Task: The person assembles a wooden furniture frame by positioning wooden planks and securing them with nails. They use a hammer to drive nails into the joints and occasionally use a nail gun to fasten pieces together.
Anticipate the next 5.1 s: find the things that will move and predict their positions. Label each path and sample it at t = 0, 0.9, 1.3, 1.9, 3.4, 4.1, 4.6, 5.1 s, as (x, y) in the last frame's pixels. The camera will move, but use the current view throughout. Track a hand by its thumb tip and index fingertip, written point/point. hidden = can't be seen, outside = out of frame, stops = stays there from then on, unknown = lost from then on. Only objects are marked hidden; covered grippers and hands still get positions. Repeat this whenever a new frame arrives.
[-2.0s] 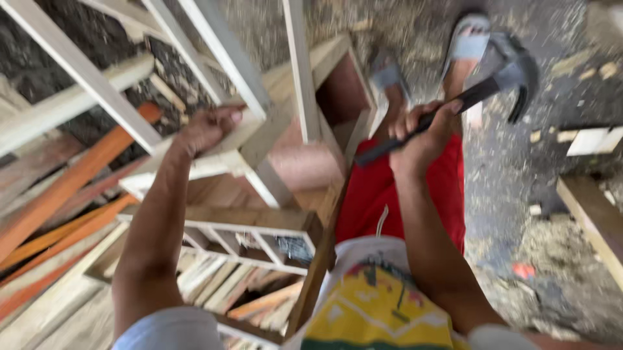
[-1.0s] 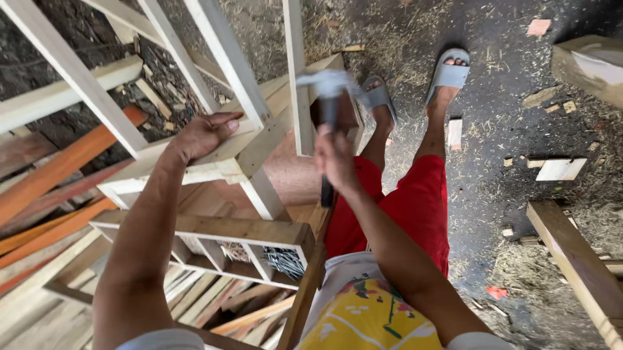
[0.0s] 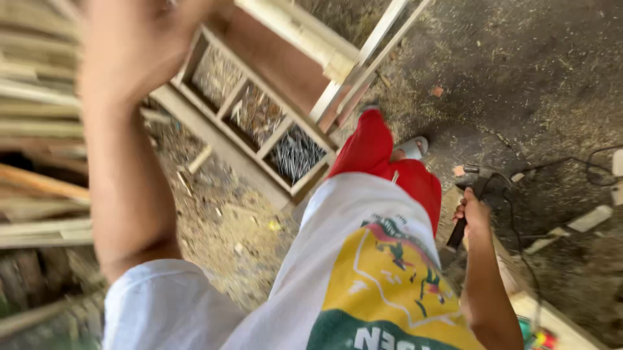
claw hammer with black handle: (467, 206) (547, 17) outside outside outside outside outside outside
left hand: (158, 31)/(159, 21) (271, 118)/(271, 117) (217, 159)/(216, 154) (363, 31)/(365, 31) (342, 56)/(330, 61) (343, 56)/(328, 57) stops
right hand: (466, 185)/(463, 198) (532, 20)/(539, 37) outside/(546, 15) outside outside outside outside (415, 3)/outside

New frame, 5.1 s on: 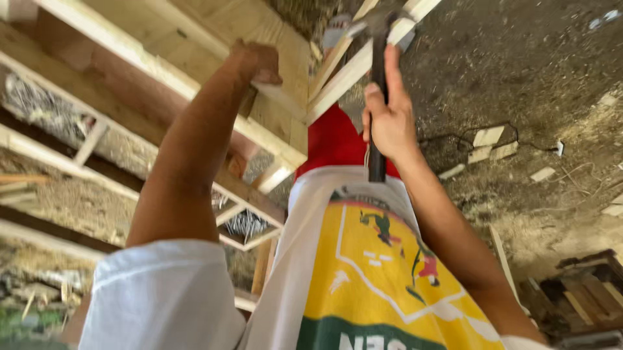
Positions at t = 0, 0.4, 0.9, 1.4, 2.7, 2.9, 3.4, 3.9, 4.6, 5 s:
claw hammer with black handle: (379, 78) (366, 73) (421, 41) (424, 44) (343, 89) (358, 78) (414, 41) (429, 28) (358, 68) (346, 82)
left hand: (279, 84)/(265, 80) (270, 31)/(263, 30) (217, 192)/(216, 187) (191, 181)/(191, 175) (304, 100)/(303, 94) (300, 99)/(304, 94) (288, 91)/(283, 87) (280, 87)/(267, 79) stops
right hand: (367, 101)/(384, 65) (365, 94)/(366, 53) (411, 58)/(409, 7) (422, 66)/(413, 10) (338, 100)/(347, 62) (356, 89)/(368, 59) (393, 65)/(414, 24) (385, 60)/(406, 15) (357, 88)/(366, 52) (343, 96)/(350, 59)

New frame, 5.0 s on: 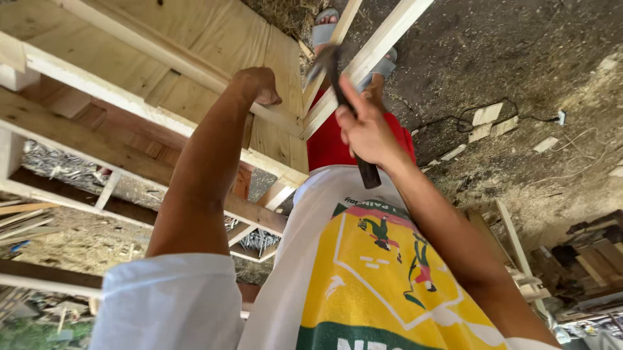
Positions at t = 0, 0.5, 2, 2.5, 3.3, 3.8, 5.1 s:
claw hammer with black handle: (344, 99) (361, 84) (432, 47) (502, 31) outside outside outside
small nail: hidden hidden hidden hidden (152, 64) outside outside
left hand: (280, 104)/(265, 96) (279, 103)/(265, 94) (224, 206)/(226, 200) (199, 198)/(198, 196) (153, 80)/(152, 68) outside outside
right hand: (342, 114)/(346, 76) (349, 110)/(361, 74) (424, 68)/(428, 62) (491, 48)/(486, 42) (351, 10)/(354, 10) outside outside

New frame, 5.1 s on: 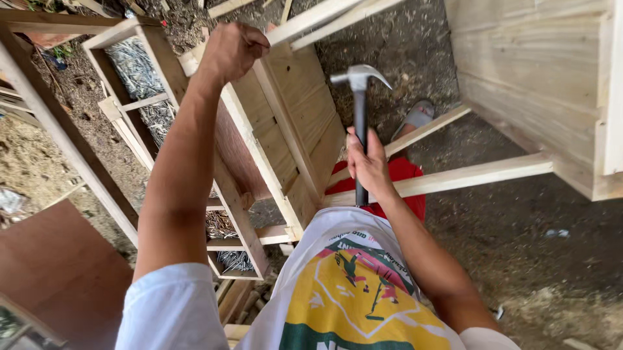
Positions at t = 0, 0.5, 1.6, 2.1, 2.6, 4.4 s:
claw hammer with black handle: (360, 119) (320, 104) (353, 108) (304, 101) (287, 96) (339, 116)
left hand: (261, 45)/(269, 44) (266, 52)/(273, 50) (222, 17)/(223, 33) (214, 11)/(213, 31) (214, 7)/(214, 30) unknown
right hand: (351, 137)/(347, 131) (313, 121)/(311, 115) (318, 112)/(317, 107) (311, 104)/(307, 107) (288, 107)/(288, 113) (327, 118)/(329, 130)

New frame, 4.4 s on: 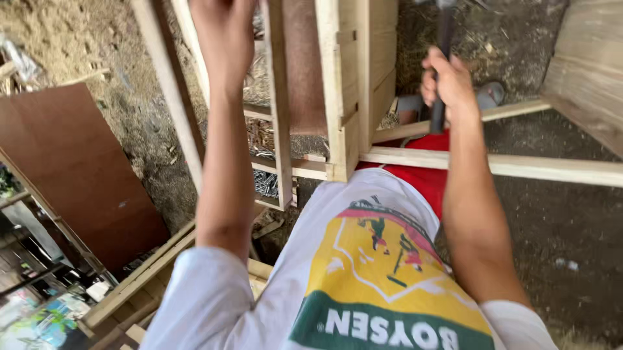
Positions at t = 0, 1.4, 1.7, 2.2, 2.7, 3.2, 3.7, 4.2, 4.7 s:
claw hammer with black handle: (443, 47) (459, 92) (458, 71) (410, 60) (407, 23) (420, 7) (466, 39) (464, 39) outside
small nail: hidden (318, 83) outside outside outside outside hidden hidden hidden
right hand: (428, 45)/(422, 62) (446, 95)/(440, 108) (442, 77)/(435, 90) (397, 64)/(394, 81) (394, 35)/(386, 48) (398, 17)/(385, 27) (439, 28)/(426, 28) (448, 26)/(433, 26) (383, 8)/(376, 15)

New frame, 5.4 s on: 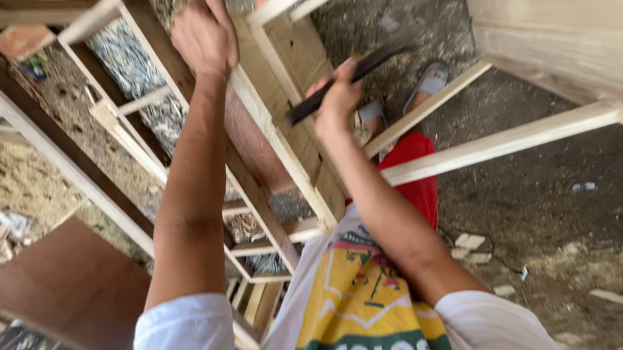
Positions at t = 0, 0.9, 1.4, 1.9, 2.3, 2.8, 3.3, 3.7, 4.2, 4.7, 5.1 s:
claw hammer with black handle: (358, 72) (304, 63) (326, 60) (383, 138) (467, 123) (376, 60) (293, 17) (360, 15) (497, 76) outside outside
left hand: outside/(216, 14) outside/(220, 25) outside/(216, 15) (224, 11)/outside (295, 29)/(258, 2) (313, 82)/(291, 60) (319, 85)/(298, 73) (296, 43)/(269, 16) (315, 56)/(299, 47) (570, 165)/(586, 153) outside
right hand: (333, 59)/(329, 64) (307, 71)/(308, 81) (319, 69)/(324, 90) (380, 154)/(387, 158) (455, 138)/(463, 151) (381, 88)/(391, 79) (307, 36)/(321, 27) (360, 41)/(375, 40) (496, 105)/(511, 103) outside outside

